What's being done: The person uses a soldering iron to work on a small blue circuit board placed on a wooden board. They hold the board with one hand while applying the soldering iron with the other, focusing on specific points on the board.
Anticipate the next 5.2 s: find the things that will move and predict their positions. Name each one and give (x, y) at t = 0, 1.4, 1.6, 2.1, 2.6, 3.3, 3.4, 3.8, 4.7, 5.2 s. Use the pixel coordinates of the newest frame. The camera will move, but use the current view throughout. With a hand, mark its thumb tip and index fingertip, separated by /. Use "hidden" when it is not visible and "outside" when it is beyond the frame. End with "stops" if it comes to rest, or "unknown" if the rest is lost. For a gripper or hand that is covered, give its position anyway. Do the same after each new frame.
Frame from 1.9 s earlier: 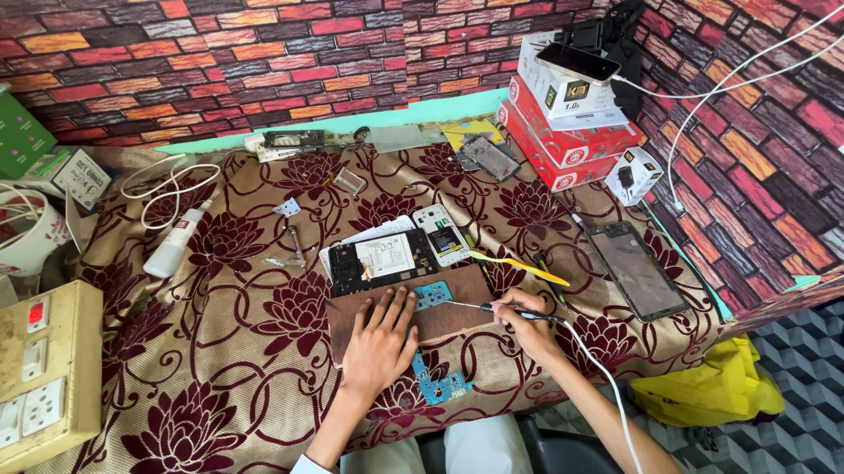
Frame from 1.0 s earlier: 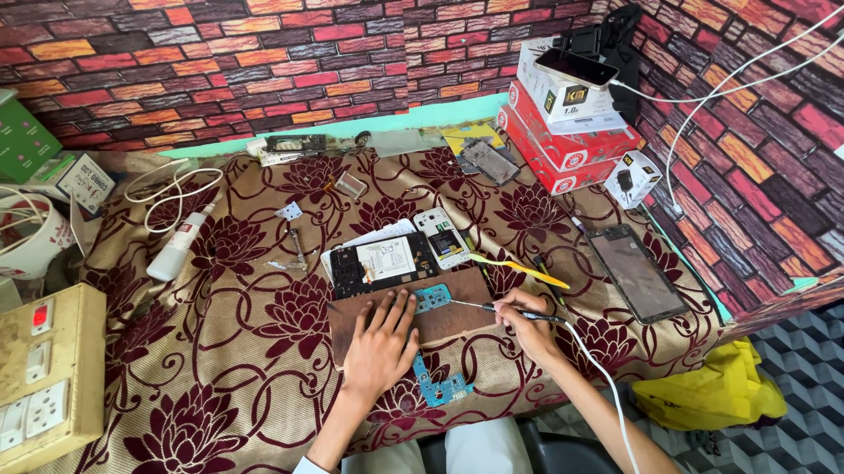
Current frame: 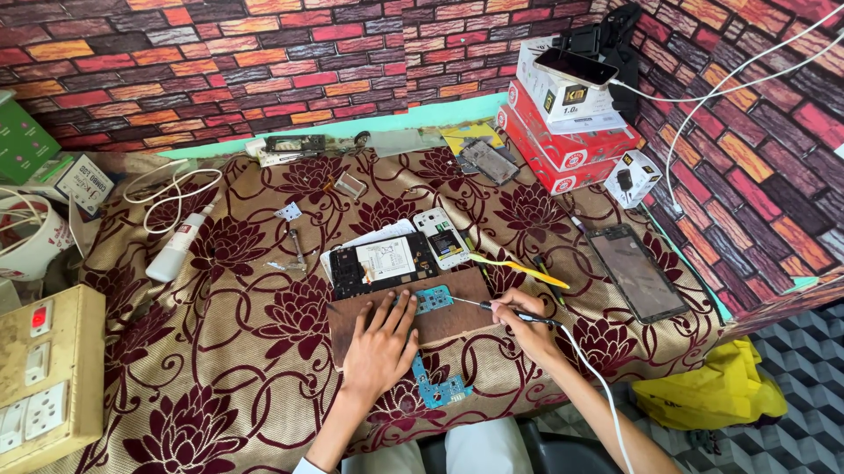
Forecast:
right hand: (493, 310)/(493, 314) (489, 309)/(488, 312) (489, 309)/(487, 311) (488, 310)/(485, 311) (487, 311)/(484, 313) (485, 313)/(482, 314) (485, 312)/(482, 312) (485, 313)/(481, 312) (484, 315)/(480, 312) (480, 321)/(476, 316)

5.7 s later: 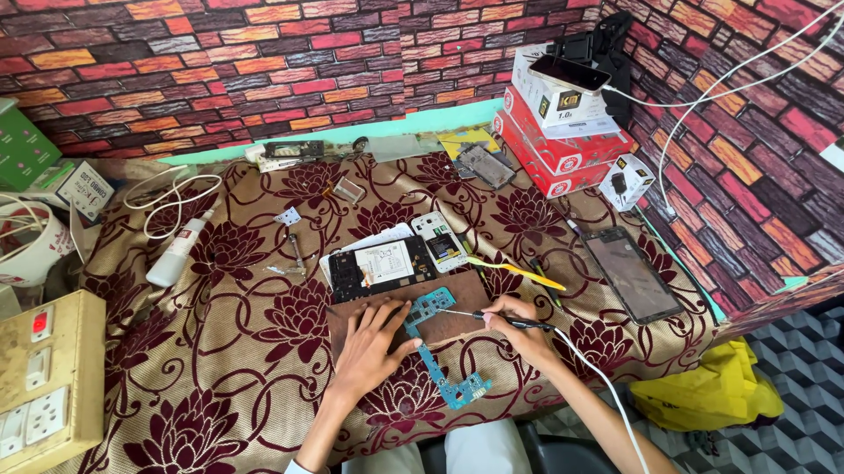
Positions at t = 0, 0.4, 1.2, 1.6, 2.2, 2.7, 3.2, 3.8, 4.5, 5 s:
blue circuit board: (431, 366) (440, 363) (445, 365) (445, 365) (406, 351) (392, 318) (404, 321) stops
left hand: (420, 344)/(406, 303) (422, 348)/(398, 310) (427, 362)/(397, 330) (424, 360)/(409, 309) (367, 315)/(368, 283) (345, 310)/(341, 278) (372, 316)/(338, 271) (375, 314)/(361, 277) (376, 313)/(345, 274) (376, 312)/(346, 273)

